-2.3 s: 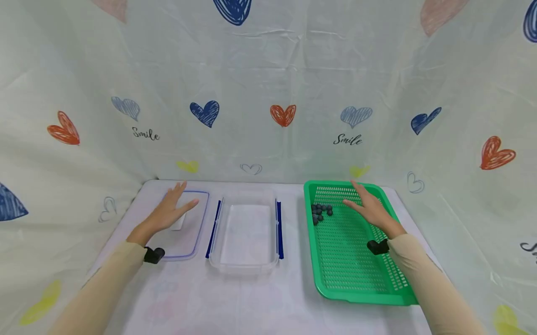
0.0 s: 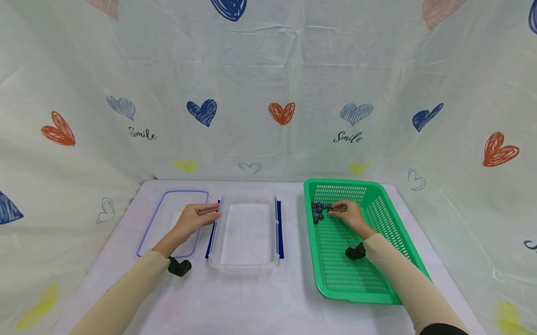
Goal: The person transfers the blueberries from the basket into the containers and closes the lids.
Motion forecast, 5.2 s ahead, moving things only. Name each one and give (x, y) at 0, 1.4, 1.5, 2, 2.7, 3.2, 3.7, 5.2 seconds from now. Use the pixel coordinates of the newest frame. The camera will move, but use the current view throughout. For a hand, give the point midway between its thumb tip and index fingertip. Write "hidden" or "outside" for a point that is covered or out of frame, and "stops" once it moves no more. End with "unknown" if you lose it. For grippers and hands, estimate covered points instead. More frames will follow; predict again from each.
blueberry: (330, 212) (331, 212) (331, 212) (336, 204) (340, 197) (336, 191) (328, 188) (285, 186)
right hand: (330, 212) (332, 212) (332, 212) (338, 205) (342, 198) (338, 192) (327, 190) (284, 187)

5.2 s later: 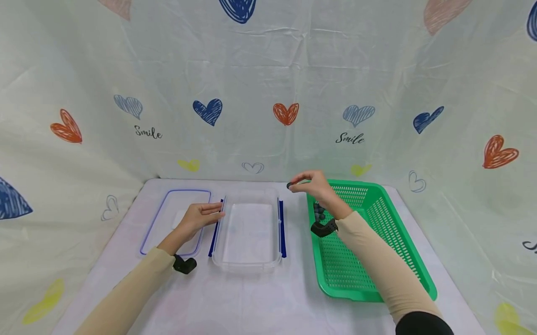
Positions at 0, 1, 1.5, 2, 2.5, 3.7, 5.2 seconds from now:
blueberry: (289, 185) (270, 195) (263, 199) (258, 204) (255, 208) (260, 220) (260, 220)
right hand: (288, 187) (268, 197) (261, 201) (255, 206) (253, 209) (258, 200) (309, 185)

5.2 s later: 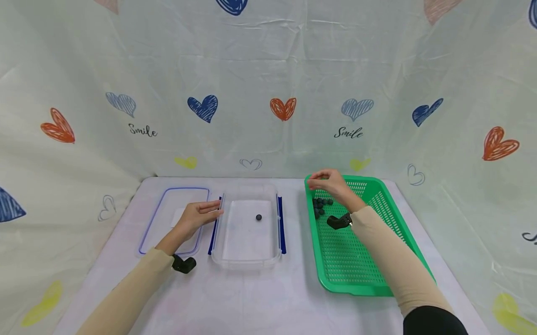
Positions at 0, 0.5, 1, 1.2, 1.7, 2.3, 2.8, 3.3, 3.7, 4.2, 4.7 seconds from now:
right hand: (307, 181) (318, 184) (327, 189) (329, 190) (332, 194) stops

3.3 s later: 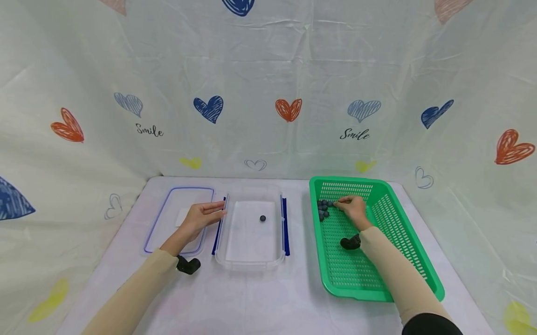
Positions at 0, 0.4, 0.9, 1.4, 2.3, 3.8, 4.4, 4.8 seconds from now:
blueberry: (334, 204) (335, 204) (334, 203) (336, 201) (339, 196) (340, 186) (328, 183) (318, 180)
right hand: (335, 204) (335, 204) (335, 203) (336, 200) (338, 195) (339, 186) (329, 182) (319, 180)

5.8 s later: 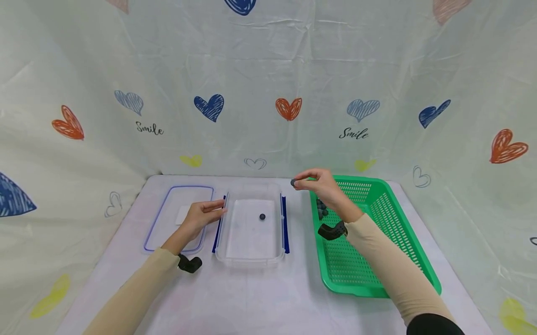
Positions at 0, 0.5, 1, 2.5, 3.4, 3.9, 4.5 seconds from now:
blueberry: (293, 182) (282, 186) (274, 190) (259, 208) (257, 215) (252, 231) (252, 231)
right hand: (292, 182) (281, 186) (273, 190) (257, 209) (255, 216) (258, 213) (267, 204)

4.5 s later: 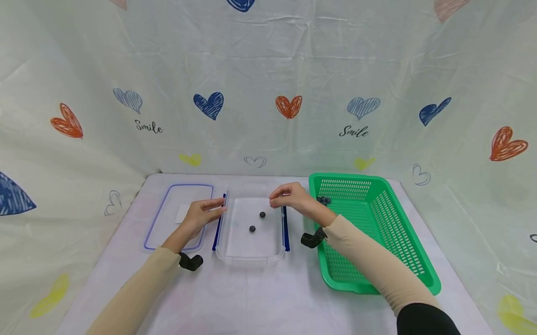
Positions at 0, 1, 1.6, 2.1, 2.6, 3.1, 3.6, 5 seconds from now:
right hand: (267, 203) (292, 191) (309, 191) (322, 195) (325, 198) (327, 203) (326, 206) (324, 211)

